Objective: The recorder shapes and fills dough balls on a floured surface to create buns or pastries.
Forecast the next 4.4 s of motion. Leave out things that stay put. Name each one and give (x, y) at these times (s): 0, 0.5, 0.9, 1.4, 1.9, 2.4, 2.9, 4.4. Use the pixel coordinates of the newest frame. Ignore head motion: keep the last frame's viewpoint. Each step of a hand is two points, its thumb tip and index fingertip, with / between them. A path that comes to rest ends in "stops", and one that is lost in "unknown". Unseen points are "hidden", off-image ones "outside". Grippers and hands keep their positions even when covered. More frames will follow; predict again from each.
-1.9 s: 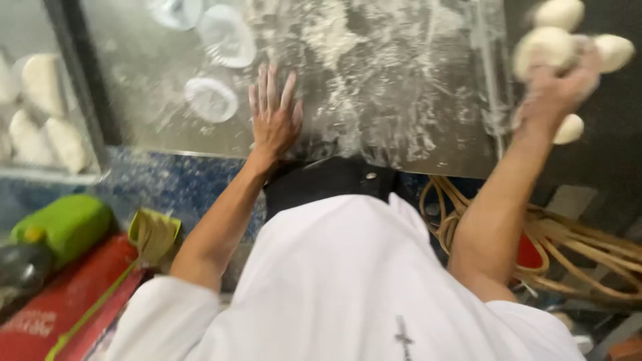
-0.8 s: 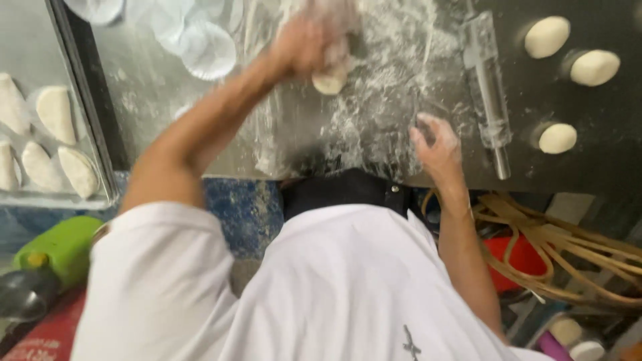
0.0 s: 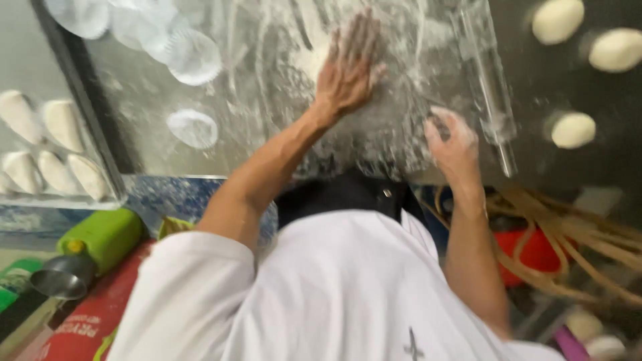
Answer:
white dough piece: (351, 52) (339, 67) (338, 69) (351, 69) (350, 58) (367, 54) stops
steel rolling pin: (488, 72) (488, 72) (474, 51) (485, 63) (466, 64) (350, 72) (351, 95) (369, 53)
left hand: (388, 67)/(375, 23) (360, 99)/(356, 59) (311, 35)/(306, 15) (337, 63)/(338, 57) (356, 96)/(361, 63) (255, 54)/(254, 60) (257, 64)/(259, 66) outside
right hand: (429, 123)/(436, 109) (425, 115)/(433, 100) (479, 108)/(484, 96) (509, 131)/(510, 128) (510, 122)/(501, 118) (449, 54)/(438, 59) (453, 82)/(440, 93) (462, 70)/(453, 88)

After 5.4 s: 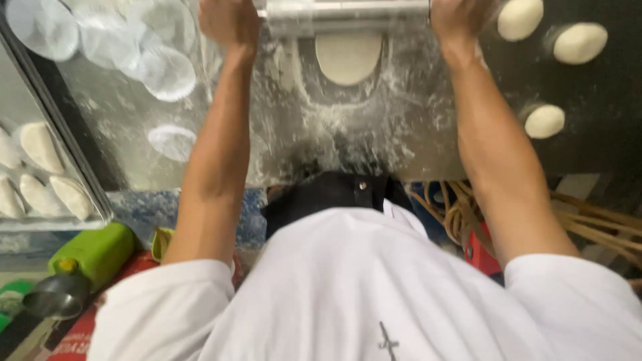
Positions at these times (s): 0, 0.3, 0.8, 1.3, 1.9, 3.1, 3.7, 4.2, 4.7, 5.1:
white dough piece: (348, 52) (348, 52) (348, 52) (344, 51) (371, 39) (336, 81) (341, 85) (350, 88) (345, 92) (337, 103)
steel rolling pin: (347, 10) (346, 63) (345, 69) (459, 51) (458, 64) stops
left hand: outside (243, 36)/(246, 38) (244, 40)/(249, 45) (326, 59)/(322, 49) (332, 97)/(339, 83) (331, 80)/(328, 77) (328, 113)/(337, 83) (329, 79)/(335, 67) (343, 93)/(339, 84) (333, 84)/(333, 82)
right hand: (447, 41)/(436, 52) (445, 27)/(435, 39) (439, 37)/(434, 55) (506, 107)/(492, 110) (391, 27)/(385, 21) (352, 81)/(356, 77) (350, 113)/(356, 80) (375, 69)/(380, 45) (357, 86)/(362, 83) (344, 84)/(344, 81)

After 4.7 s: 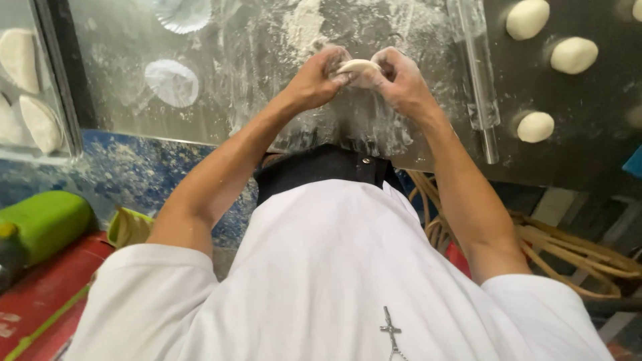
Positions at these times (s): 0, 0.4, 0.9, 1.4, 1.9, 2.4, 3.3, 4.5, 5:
white dough piece: (358, 70) (351, 79) (304, 97) (225, 83) (226, 73) (205, 61) (32, 83) hidden hidden
white dough piece: (535, 126) (535, 126) (535, 126) (535, 126) (535, 126) (535, 126) (535, 126) outside outside
white paper liner: (172, 82) (172, 82) (184, 97) (183, 105) (173, 90) (132, 89) hidden hidden hidden
left hand: (351, 77)/(349, 67) (345, 65)/(344, 64) (216, 85)/(211, 74) (189, 70)/(194, 68) (210, 69)/(208, 67) (206, 75)/(191, 54) (55, 89)/(49, 81) (249, 23)/(253, 14) outside
right hand: (367, 72)/(372, 71) (356, 66)/(355, 64) (301, 91)/(300, 83) (222, 70)/(224, 59) (232, 60)/(219, 34) (204, 67)/(214, 53) unknown

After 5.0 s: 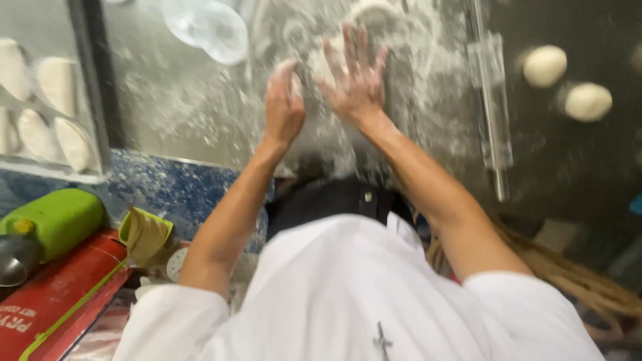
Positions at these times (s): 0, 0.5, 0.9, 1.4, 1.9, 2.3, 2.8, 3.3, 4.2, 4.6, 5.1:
white dough piece: (339, 62) (355, 86) (355, 86) (359, 67) (374, 76) (387, 71) (387, 71) (387, 71) (388, 45) (381, 62) (381, 62)
steel rolling pin: (492, 100) (492, 100) (492, 100) (492, 100) (497, 90) (369, 79) (380, 58) (381, 33) (464, 48) (365, 83) (373, 58)
left hand: (295, 80)/(296, 60) outside (343, 30)/(348, 27) (349, 66)/(348, 53) (360, 100)/(364, 71) (277, 25)/(290, 34) unknown
right hand: (319, 77)/(329, 36) (389, 87)/(413, 49) (422, 116)/(449, 94) (469, 118)/(499, 100) (505, 151)/(511, 144) (461, 112)/(450, 118) (483, 61)/(468, 68) (479, 54)/(468, 61) (506, 84)/(492, 94) (445, 100)/(436, 111) (459, 75)/(451, 84)

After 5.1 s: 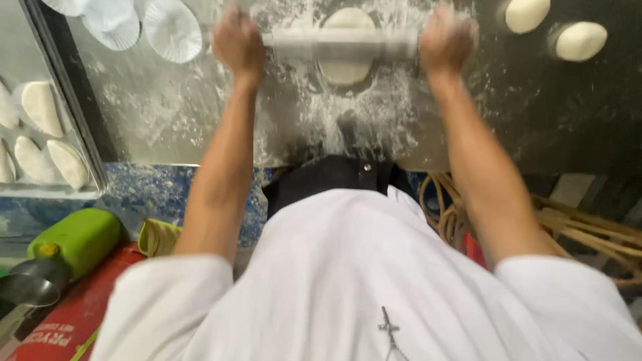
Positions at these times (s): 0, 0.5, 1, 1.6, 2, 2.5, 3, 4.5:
white dough piece: (347, 46) (347, 46) (343, 54) (393, 47) (346, 65) (336, 69) (337, 74) (346, 97)
steel rolling pin: (343, 44) (345, 12) (445, 48) (483, 12) outside stops
left hand: (243, 29)/(248, 29) outside (320, 29)/(323, 31) (375, 135)/(395, 117) (311, 68)/(303, 33) (327, 76)/(325, 73) (322, 107)/(331, 77) (339, 82)/(342, 83)
right hand: (438, 42)/(432, 53) (453, 16)/(449, 23) (498, 96)/(499, 80) (399, 18)/(402, 20) (354, 81)/(356, 79) (350, 75)/(355, 72) (338, 113)/(343, 77) (348, 80)/(348, 75)

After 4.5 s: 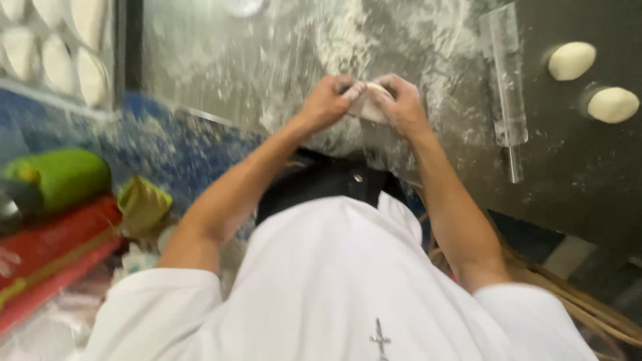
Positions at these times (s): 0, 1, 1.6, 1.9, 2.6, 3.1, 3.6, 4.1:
white dough piece: (370, 102) (401, 67) (395, 64) (393, 59) (340, 66) (298, 64) (297, 57) (302, 55)
white paper liner: (242, 4) outside (321, 2) (325, 1) (269, 53) (269, 53) (271, 54) (277, 57)
left hand: (365, 89)/(366, 91) outside (316, 0)/(317, 5) outside/(320, 21) (232, 30)/(237, 30) (255, 60)/(258, 59) (268, 52)/(265, 54) (284, 64)/(278, 57)
right hand: (374, 90)/(374, 86) (398, 48)/(401, 43) (390, 45)/(394, 42) (390, 40)/(392, 38) (328, 50)/(330, 45) (285, 52)/(288, 43) (304, 32)/(298, 19) (293, 48)/(301, 41)

